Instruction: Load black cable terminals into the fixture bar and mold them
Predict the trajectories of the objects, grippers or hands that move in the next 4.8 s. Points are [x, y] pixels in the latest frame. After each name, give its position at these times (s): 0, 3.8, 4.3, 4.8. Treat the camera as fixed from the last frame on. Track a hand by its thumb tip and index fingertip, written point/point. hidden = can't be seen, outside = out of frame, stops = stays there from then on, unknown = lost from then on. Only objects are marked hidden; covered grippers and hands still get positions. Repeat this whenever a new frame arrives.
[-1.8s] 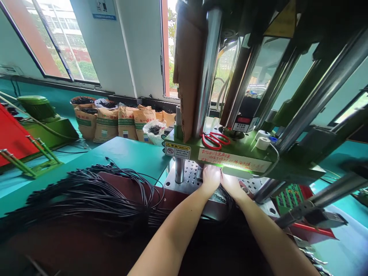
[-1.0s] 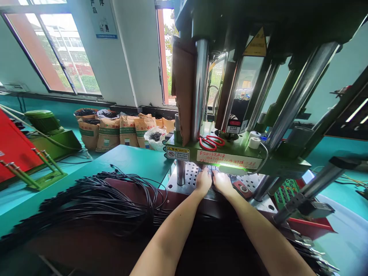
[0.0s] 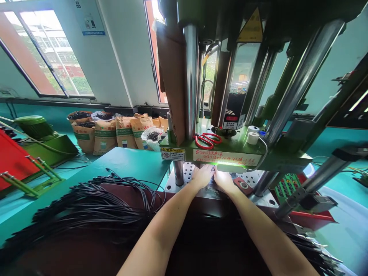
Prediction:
right hand: [215, 171]/[215, 170] outside outside outside

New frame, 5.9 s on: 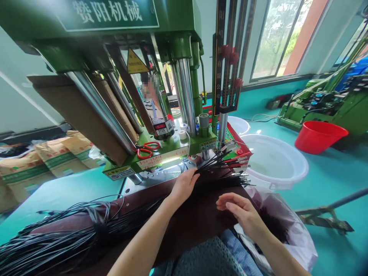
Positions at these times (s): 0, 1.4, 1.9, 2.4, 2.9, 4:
small bunch of black cables: [206, 166] [203, 169] [200, 167] [201, 174] [202, 246] [198, 223]
left hand: [198, 174]/[201, 173] [199, 181]/[197, 184] [196, 177]/[196, 181] [192, 186]/[194, 187] outside/[209, 256] [205, 199]/[209, 204]
right hand: [226, 202]/[220, 198] [213, 191]/[209, 191] [207, 181]/[199, 175] [218, 184]/[213, 171] [201, 233]/[189, 233] [200, 173]/[196, 170]

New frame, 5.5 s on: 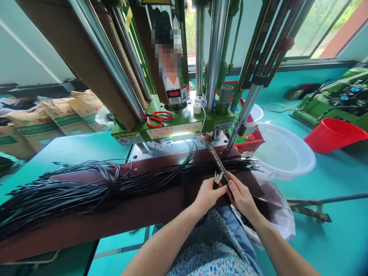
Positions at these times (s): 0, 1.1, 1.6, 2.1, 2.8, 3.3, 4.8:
metal fixture bar: [219, 163] [217, 167] [219, 167] [215, 170] [218, 168] [217, 173] [214, 173]
small bunch of black cables: [212, 195] [207, 198] [203, 204] stops
left hand: [230, 187]/[222, 189] [224, 184]/[217, 186] [207, 171]/[203, 177] [218, 179]/[211, 182] [200, 167]/[201, 177] [213, 173]/[206, 179] [203, 170]/[202, 177]

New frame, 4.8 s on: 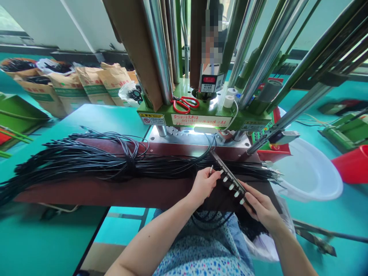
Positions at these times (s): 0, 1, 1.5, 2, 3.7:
metal fixture bar: [231, 176] [230, 180] [231, 178] [242, 168] hidden
small bunch of black cables: [215, 206] [215, 208] [215, 207] [223, 187] [204, 165]
small bunch of black cables: [207, 150] [207, 150] [207, 150] [207, 150] [209, 138]
left hand: [222, 171]/[218, 177] [220, 168]/[213, 176] [214, 164]/[216, 173] [220, 169]/[220, 170] [215, 135]/[213, 133]
right hand: [246, 192]/[237, 182] [245, 194]/[236, 183] [247, 192]/[238, 182] [261, 178]/[252, 172] unknown

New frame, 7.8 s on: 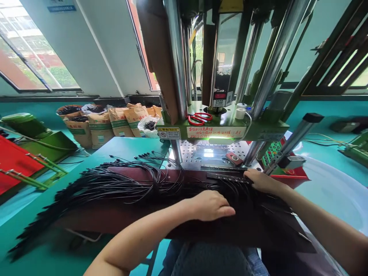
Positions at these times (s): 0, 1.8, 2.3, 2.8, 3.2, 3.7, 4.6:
small bunch of black cables: [229, 195] [219, 166] [219, 169] [220, 166] [220, 169] [218, 170] [217, 170]
left hand: [235, 209]/[230, 212] [209, 146]/[213, 149] [204, 151]/[205, 148] [209, 145]/[208, 147] [207, 149]/[210, 149] [214, 145]/[216, 146] [212, 147]/[213, 149]

